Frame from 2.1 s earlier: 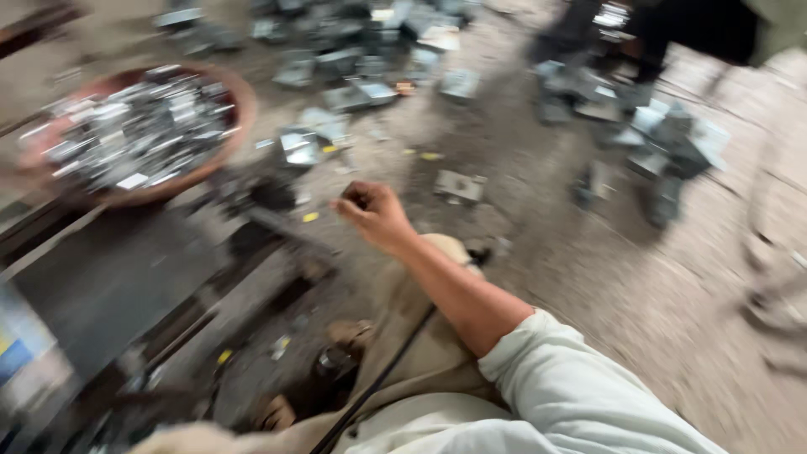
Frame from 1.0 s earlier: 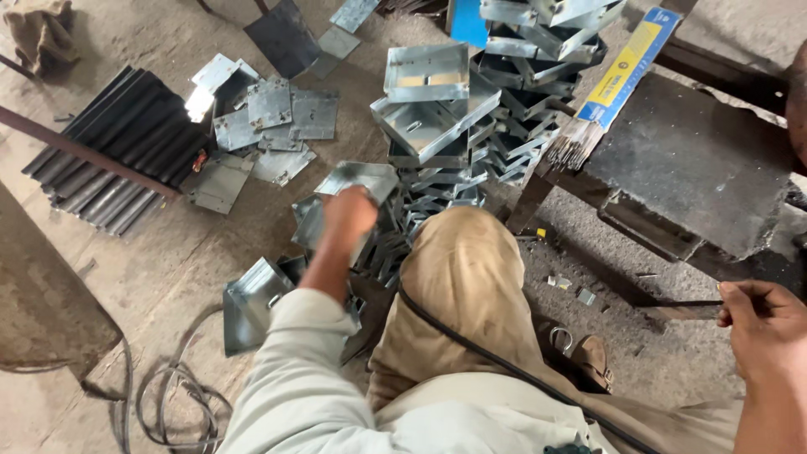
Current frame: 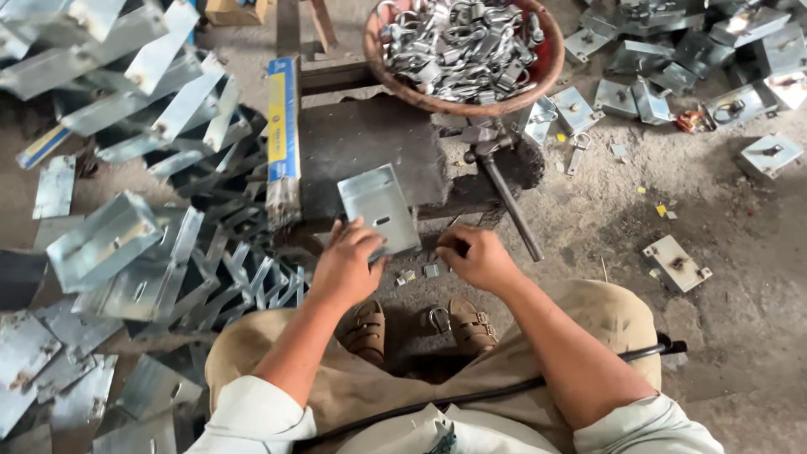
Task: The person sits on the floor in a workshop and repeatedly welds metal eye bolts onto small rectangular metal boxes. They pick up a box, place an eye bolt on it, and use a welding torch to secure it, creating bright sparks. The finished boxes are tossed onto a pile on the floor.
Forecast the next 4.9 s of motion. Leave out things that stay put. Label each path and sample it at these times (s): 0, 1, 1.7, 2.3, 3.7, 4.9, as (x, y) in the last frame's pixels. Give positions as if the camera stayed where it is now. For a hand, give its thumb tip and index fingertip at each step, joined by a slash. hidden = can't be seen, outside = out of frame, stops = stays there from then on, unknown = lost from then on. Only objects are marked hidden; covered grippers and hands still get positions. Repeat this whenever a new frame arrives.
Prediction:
slotted galvanized metal box: (380, 211) (377, 220) (368, 226) (366, 231) (375, 216) (359, 191)
metal eye bolt with ring: hidden (452, 167) (363, 197) (370, 206) (372, 205) (361, 171)
steel-handled ball-peen hammer: (502, 189) (502, 189) (491, 177) (547, 204) (457, 210) (479, 211)
left hand: (386, 257)/(381, 239) (431, 138)/(441, 145) (362, 177)/(359, 176) (366, 179)/(364, 181) (358, 184)/(350, 170) (358, 170)/(357, 168)
right hand: (440, 251)/(443, 245) (487, 214)/(517, 170) (506, 221)/(513, 195) (513, 213)/(514, 194) (471, 250)/(477, 233) (590, 244)/(610, 222)

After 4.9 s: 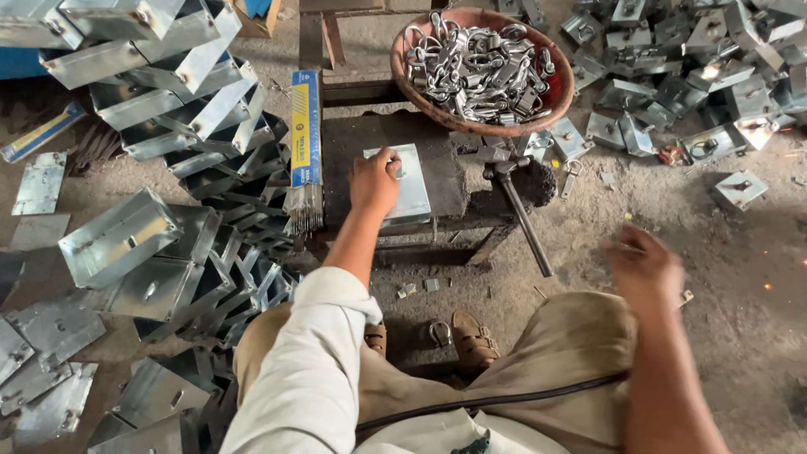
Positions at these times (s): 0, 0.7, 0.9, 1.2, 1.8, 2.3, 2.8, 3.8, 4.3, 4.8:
welding electrode holder with black cable: hidden (699, 294) (743, 232) (571, 232) (498, 238) (490, 238) (490, 234) (495, 229) (489, 229) (487, 228)
left hand: (395, 167)/(394, 164) (389, 162)/(388, 158) (387, 162)/(385, 156) (386, 163)/(385, 158) (385, 163)/(382, 158) stops
right hand: (607, 248)/(625, 229) (706, 293)/(714, 284) (782, 233)/(758, 224) (587, 213)/(584, 210) (482, 244)/(499, 219) (472, 242)/(488, 218) (470, 241)/(490, 216) (473, 234)/(493, 212) (467, 235)/(488, 212) (465, 236)/(485, 213)

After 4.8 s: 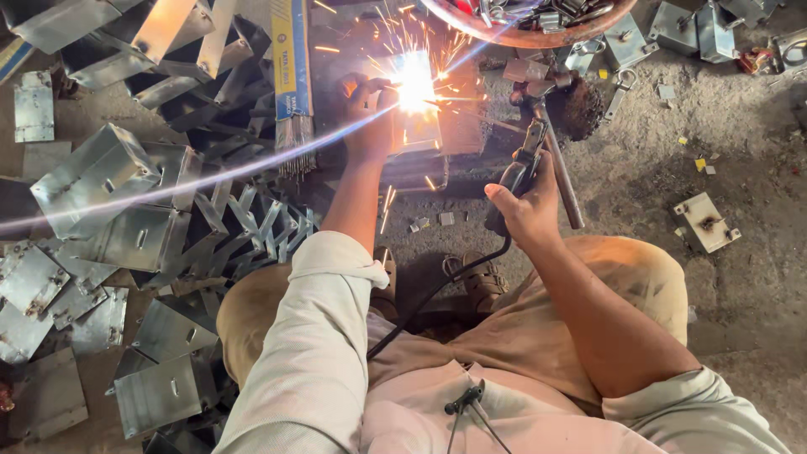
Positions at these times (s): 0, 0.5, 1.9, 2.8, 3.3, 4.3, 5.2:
slotted galvanized metal box: (403, 105) (406, 113) (393, 104) (417, 127) (419, 127) (418, 125) (390, 132)
metal eye bolt with ring: (408, 100) (407, 102) (398, 113) hidden hidden hidden (409, 119)
welding electrode holder with black cable: (517, 179) (546, 166) (563, 182) (536, 185) (537, 180) (534, 180) (437, 248)
left hand: (393, 91)/(388, 88) (376, 90)/(374, 92) (355, 157)/(382, 133) (372, 183)/(359, 105) (373, 181)/(358, 106) (368, 179)/(354, 102) (293, 122)/(263, 112)
right hand: (489, 188)/(517, 158) (520, 173)/(548, 144) (561, 168)/(577, 155) (519, 188)/(531, 163) (517, 188)/(531, 160) (514, 187)/(526, 161) (424, 266)/(436, 214)

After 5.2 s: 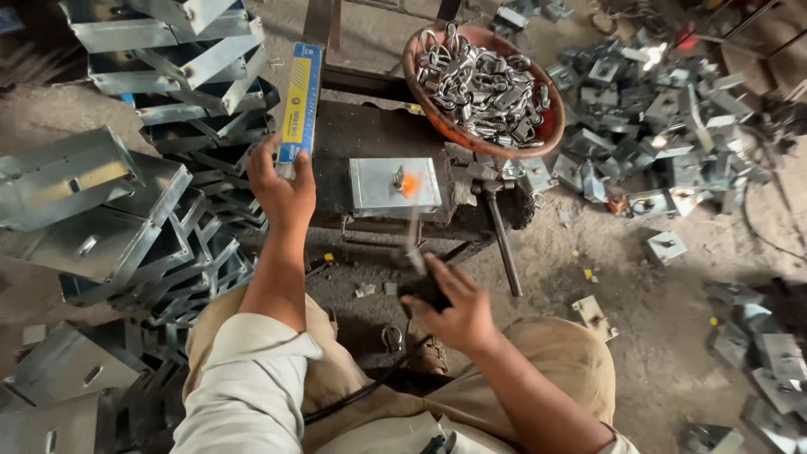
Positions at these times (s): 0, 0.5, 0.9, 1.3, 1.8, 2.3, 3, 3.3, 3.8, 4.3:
slotted galvanized metal box: (395, 184) (395, 184) (395, 184) (395, 184) (395, 184) (395, 184) (403, 182) (397, 166) (431, 204) (723, 332)
metal eye bolt with ring: (402, 180) (402, 180) hidden hidden hidden hidden (405, 177) (417, 162) hidden hidden
welding electrode holder with black cable: (425, 280) (333, 251) (332, 245) (332, 245) (335, 245) (341, 246) (646, 319) (618, 370) (605, 358) (615, 372)
left hand: (302, 152)/(279, 135) (281, 147)/(258, 133) (284, 149)/(259, 136) (286, 152)/(264, 138) (286, 151)/(265, 138) (288, 148)/(267, 136) (368, 213)/(354, 140) (371, 201)/(378, 136) (451, 229)/(492, 182) (581, 278)/(586, 243)
right hand: (409, 295)/(430, 251) (370, 279)/(380, 234) (373, 272)/(383, 228) (370, 273)/(380, 229) (373, 273)/(383, 227) (377, 269)/(390, 225) (678, 309)/(649, 306) (604, 372)/(584, 368) (569, 357)/(562, 376) (596, 358)/(585, 373)

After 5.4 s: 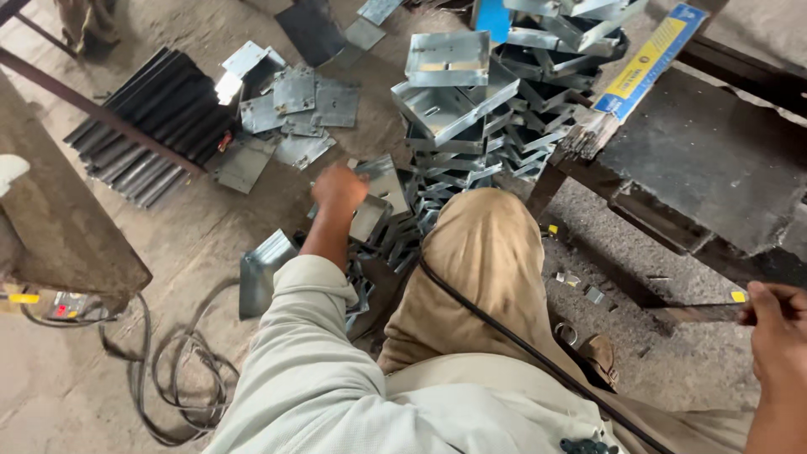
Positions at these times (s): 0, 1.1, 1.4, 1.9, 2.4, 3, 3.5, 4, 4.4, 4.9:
slotted galvanized metal box: hidden (683, 198) (710, 220) (753, 252) (753, 252) (696, 224) (679, 208) (672, 211) stops
metal eye bolt with ring: hidden hidden hidden hidden outside (730, 196) (686, 192) stops
steel-handled ball-peen hammer: outside outside outside outside outside outside outside outside (736, 256) (756, 263)
left hand: (369, 177)/(348, 176) (629, 194)/(620, 193) (640, 196)/(653, 194) outside outside (756, 169)/(750, 176) (713, 165)/(706, 164) (714, 167)/(705, 170) stops
right hand: (752, 287)/(753, 297) (743, 273)/(741, 272) (753, 281)/(750, 282) (718, 278)/(737, 264) (793, 286)/outside (777, 292)/outside (784, 323)/outside outside (711, 313)/(727, 302) (732, 304)/(748, 297)

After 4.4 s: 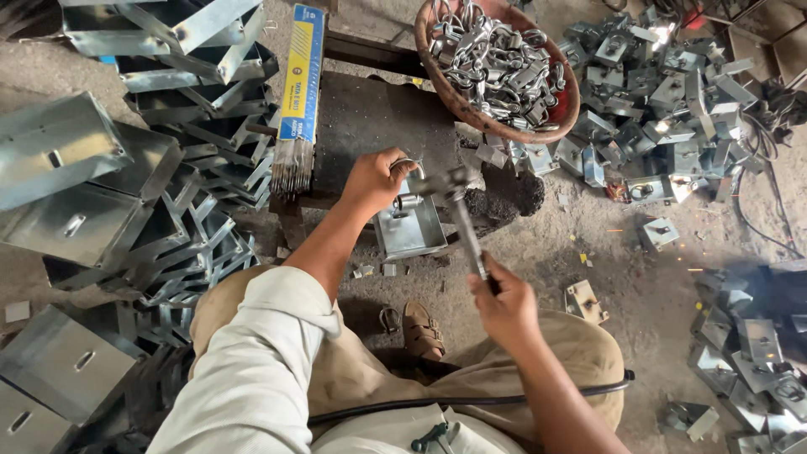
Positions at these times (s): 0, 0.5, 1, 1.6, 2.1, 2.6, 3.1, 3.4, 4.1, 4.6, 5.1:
slotted galvanized metal box: (409, 217) (410, 214) (409, 206) (430, 221) (426, 174) (420, 138) (401, 155) stops
metal eye bolt with ring: (409, 188) (410, 185) (405, 191) (432, 210) (442, 181) (416, 160) (392, 140) (392, 147) (394, 147) (390, 147) (386, 145)
steel-handled ball-peen hammer: (465, 227) (481, 237) (531, 209) (559, 217) (550, 215) (522, 214) (514, 214) (519, 225) stops
welding electrode holder with black cable: (628, 376) (628, 376) (628, 376) (628, 376) (628, 376) (628, 376) (628, 376) (641, 356) (672, 313) (552, 247) (497, 237)
left hand: (412, 160)/(410, 161) (415, 162)/(411, 160) (407, 168)/(388, 147) (435, 195)/(439, 180) (410, 160)/(413, 158) (401, 166)/(393, 166) (392, 146)/(388, 129) (389, 148)/(393, 138) (389, 144)/(387, 137) stops
right hand: (475, 278)/(478, 260) (484, 273)/(489, 261) (525, 257)/(529, 241) (539, 257)/(535, 250) (515, 261)/(520, 248) (507, 257)/(516, 233) (499, 253)/(513, 232) (568, 293)/(585, 275) (659, 325)/(671, 311) (520, 240)/(540, 235) (449, 249)/(473, 228)

